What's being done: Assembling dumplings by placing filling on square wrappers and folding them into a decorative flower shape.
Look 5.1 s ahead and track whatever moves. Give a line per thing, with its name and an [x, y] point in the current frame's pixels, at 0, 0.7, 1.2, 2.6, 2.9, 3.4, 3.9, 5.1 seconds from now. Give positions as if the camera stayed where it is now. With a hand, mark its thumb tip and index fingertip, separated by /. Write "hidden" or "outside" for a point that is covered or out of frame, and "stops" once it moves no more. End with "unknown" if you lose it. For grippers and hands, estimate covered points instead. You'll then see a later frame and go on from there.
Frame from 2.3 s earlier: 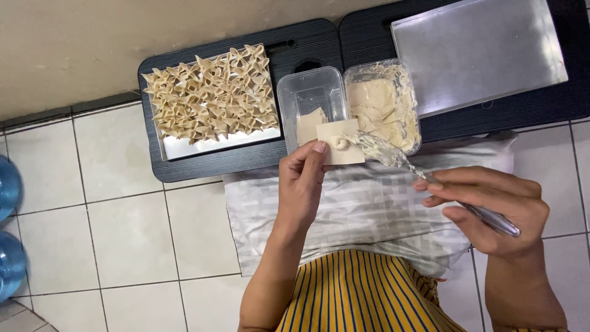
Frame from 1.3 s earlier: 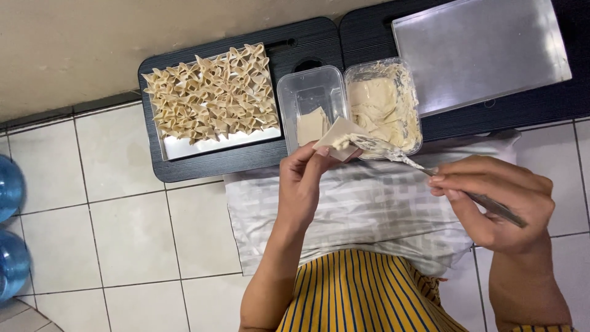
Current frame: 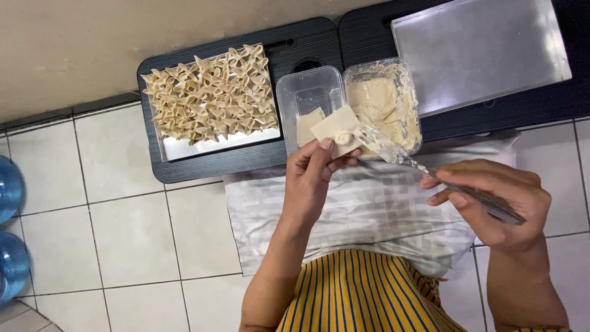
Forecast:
metal fork: [431, 174] [430, 172] [433, 178] [428, 175] [431, 170] [446, 176] [447, 175] [419, 142]
left hand: [329, 144]/[348, 142] [321, 143]/[342, 139] [331, 151]/[345, 142] [329, 147]/[343, 148] [322, 140]/[333, 160] [324, 137]/[338, 144] [323, 135]/[338, 152] [324, 144]/[335, 164]
right hand: [449, 195]/[442, 181] [449, 194]/[444, 176] [449, 200]/[444, 188] [443, 194]/[434, 181] [457, 188]/[449, 177] [469, 190]/[462, 176] [468, 189]/[460, 175] [418, 148]/[412, 136]

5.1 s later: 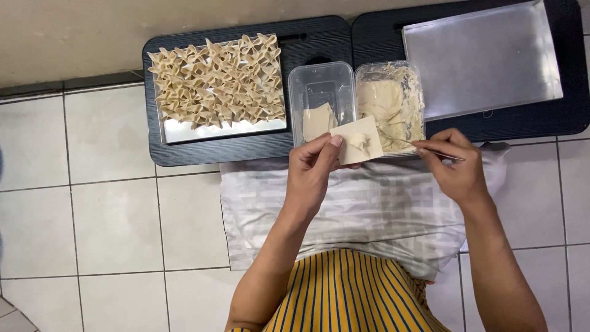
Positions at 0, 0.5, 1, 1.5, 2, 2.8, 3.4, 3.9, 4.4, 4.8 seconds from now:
square dumpling wrapper with filling: [357, 140] [368, 144] [371, 145] [376, 156] [378, 159] [375, 161] [376, 160] [374, 163] stops
left hand: [337, 139]/[346, 160] [348, 142]/[351, 165] [349, 147]/[362, 152] [353, 162]/[363, 137] [348, 167]/[356, 138] [355, 172]/[358, 141] [360, 171]/[356, 145] [364, 175]/[358, 150] [365, 176]/[357, 156] [366, 177]/[357, 162]
right hand: [421, 154]/[416, 142] [429, 158]/[433, 135] [384, 163]/[390, 146] [395, 168]/[398, 153] [396, 171]/[398, 156] [397, 169]/[402, 154] [390, 170]/[401, 152] [390, 171]/[400, 154] [387, 171]/[395, 154] [386, 173]/[393, 156]

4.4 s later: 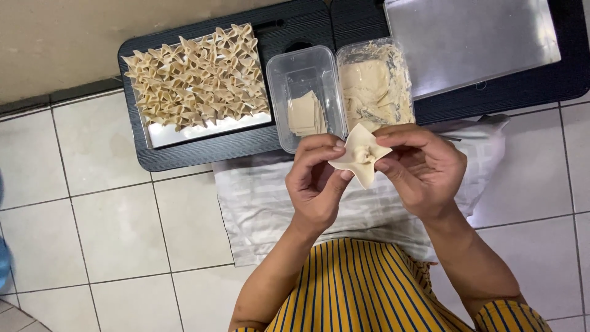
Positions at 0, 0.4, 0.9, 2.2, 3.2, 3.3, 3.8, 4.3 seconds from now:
square dumpling wrapper with filling: [361, 156] [360, 159] [364, 162] [361, 165] [364, 162] [361, 163] [361, 165] [369, 170]
left hand: [353, 170]/[343, 150] [354, 171]/[343, 156] [357, 177]/[347, 164] [351, 183]/[344, 164] [353, 174]/[351, 158] [353, 175]/[344, 156] [356, 177]/[347, 163] [350, 181]/[352, 167]
right hand: [376, 162]/[384, 143] [376, 165]/[382, 146] [381, 169]/[387, 145] [372, 184]/[380, 147] [379, 169]/[378, 145] [379, 170]/[376, 146] [379, 171]/[375, 149] [385, 174]/[386, 154]

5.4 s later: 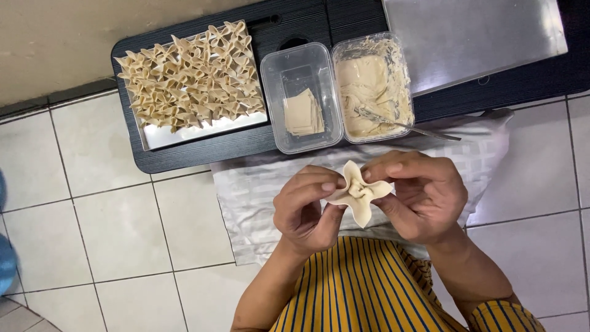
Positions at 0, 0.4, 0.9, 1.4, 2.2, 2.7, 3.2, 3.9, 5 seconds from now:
square dumpling wrapper with filling: [358, 192] [359, 199] [358, 204] [359, 206] [357, 199] [354, 193] [351, 193] [303, 133] [162, 118]
left hand: [346, 194]/[334, 186] [348, 196]/[321, 190] [348, 200]/[323, 194] [344, 200]/[323, 194] [342, 194]/[326, 186] [342, 191]/[322, 175] [338, 192]/[321, 175] [289, 164]/[291, 152] [259, 190]/[267, 181]
right hand: [373, 194]/[393, 170] [373, 199]/[403, 170] [367, 199]/[397, 174] [367, 203]/[399, 171] [367, 196]/[403, 169] [358, 188]/[392, 163] [355, 202]/[380, 163] [297, 136]/[298, 126] [139, 127]/[140, 123]

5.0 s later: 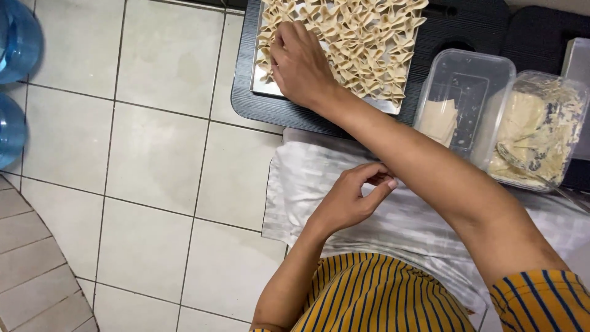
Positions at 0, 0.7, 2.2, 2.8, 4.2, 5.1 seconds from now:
square dumpling wrapper with filling: [275, 57] [287, 73] stops
clear plastic container lid: [464, 109] [464, 109] [464, 109] [464, 109] [510, 108] [541, 84]
left hand: [393, 185]/[396, 178] [395, 185]/[399, 177] [436, 161]/[431, 128] [440, 167]/[437, 132] [440, 156]/[429, 123] [419, 124]/[440, 88]
right hand: [273, 57]/[275, 54] [296, 74]/[301, 54] [447, 164]/[454, 161] [446, 165]/[459, 162] [508, 130]/[538, 130] [539, 108]/[581, 108]

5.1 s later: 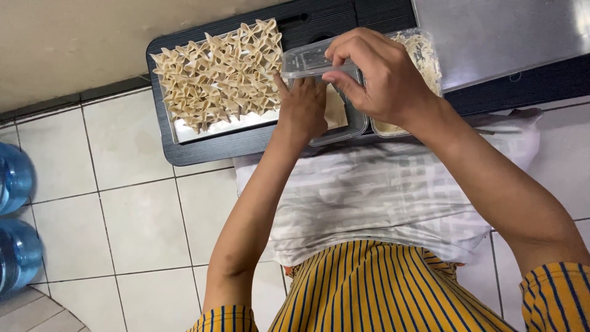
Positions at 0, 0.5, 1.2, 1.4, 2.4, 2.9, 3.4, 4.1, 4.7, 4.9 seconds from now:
clear plastic container lid: [321, 58] [319, 56] [319, 55] [320, 57] [326, 92] [327, 94] [330, 96] stops
small stack of square wrappers: hidden hidden [333, 111] [328, 120] [326, 87] stops
left hand: [316, 116]/[318, 82] [319, 115]/[318, 91] [320, 120]/[328, 112] [317, 128]/[322, 119] [321, 97]/[323, 56] [315, 122]/[300, 93] [331, 130]/[310, 104] [336, 131]/[321, 104] [364, 149]/[369, 120] [365, 151]/[367, 121]
right hand: [322, 76]/[339, 65] [322, 76]/[339, 66] [320, 78]/[337, 68] [322, 80]/[340, 71] [337, 143]/[338, 137] [356, 99]/[350, 78] [351, 45]/[342, 42] [354, 42]/[343, 40] stops

